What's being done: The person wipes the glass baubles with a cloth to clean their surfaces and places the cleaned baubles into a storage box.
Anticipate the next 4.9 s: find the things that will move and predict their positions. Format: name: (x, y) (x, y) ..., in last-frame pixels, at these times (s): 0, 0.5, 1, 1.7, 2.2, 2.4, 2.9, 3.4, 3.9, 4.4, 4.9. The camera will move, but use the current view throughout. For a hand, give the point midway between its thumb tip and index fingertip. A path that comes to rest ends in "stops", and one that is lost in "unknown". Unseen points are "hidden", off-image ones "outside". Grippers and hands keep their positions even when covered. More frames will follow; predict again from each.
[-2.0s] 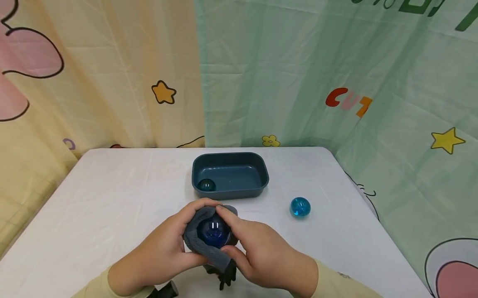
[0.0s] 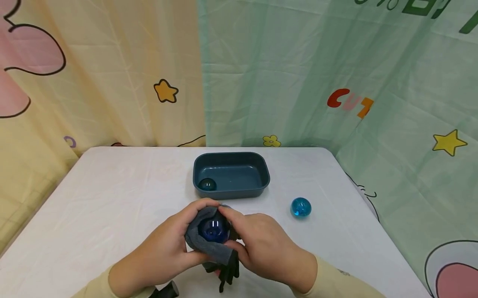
dark blue glass bauble: (214, 229) (213, 227) (215, 231) (217, 231) (215, 225) (215, 226) (215, 214) stops
gray cleaning cloth: (204, 246) (202, 243) (205, 248) (205, 247) (204, 240) (206, 241) (205, 229) stops
left hand: (219, 230) (216, 227) (219, 232) (221, 231) (218, 225) (221, 226) (216, 216) stops
right hand: (219, 229) (217, 227) (218, 233) (220, 230) (218, 224) (220, 226) (218, 215) (220, 220) (218, 214) stops

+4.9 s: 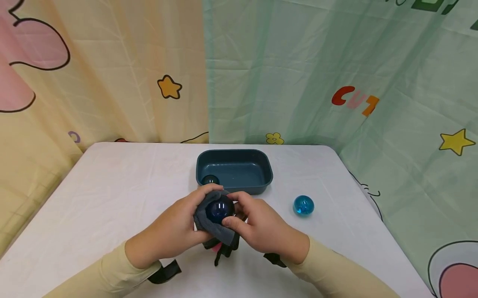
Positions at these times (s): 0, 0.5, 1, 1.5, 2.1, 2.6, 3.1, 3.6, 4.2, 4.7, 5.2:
dark blue glass bauble: (220, 209) (223, 201) (241, 167) (235, 172) (235, 181) (230, 183) stops
turquoise glass bauble: (303, 205) (303, 205) (303, 205) (303, 205) (303, 205) (303, 205) (308, 210) (307, 211) (267, 222) (223, 229) (223, 222)
gray cleaning cloth: (209, 225) (206, 217) (186, 209) (181, 213) (186, 215) (190, 217) (194, 220) (195, 221) (204, 221) (209, 228) (212, 226)
left hand: (220, 211) (210, 204) (186, 198) (179, 202) (184, 205) (189, 207) (194, 208) (195, 210) (205, 209) (214, 212) (216, 209)
right hand: (222, 211) (226, 202) (243, 169) (235, 175) (233, 181) (283, 182) (302, 211) (302, 212) (258, 217) (224, 221) (223, 214)

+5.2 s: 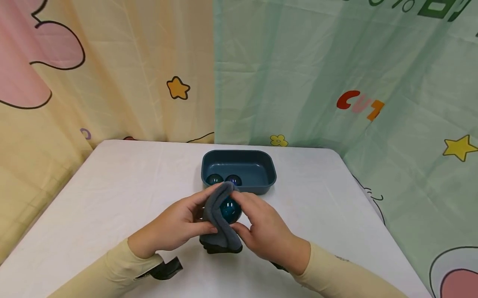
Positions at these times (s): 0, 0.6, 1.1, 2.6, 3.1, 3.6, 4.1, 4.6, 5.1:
turquoise glass bauble: (230, 210) (228, 208) (227, 211) (225, 214) (224, 215) (223, 215) (224, 217) (224, 221) (222, 217)
gray cleaning cloth: (217, 221) (216, 222) (215, 223) (212, 225) (211, 225) (209, 225) (209, 226) (212, 231) (209, 229)
left hand: (221, 205) (224, 205) (226, 208) (224, 210) (224, 212) stops
right hand: (227, 210) (230, 206) (228, 209) (223, 213) (224, 218) stops

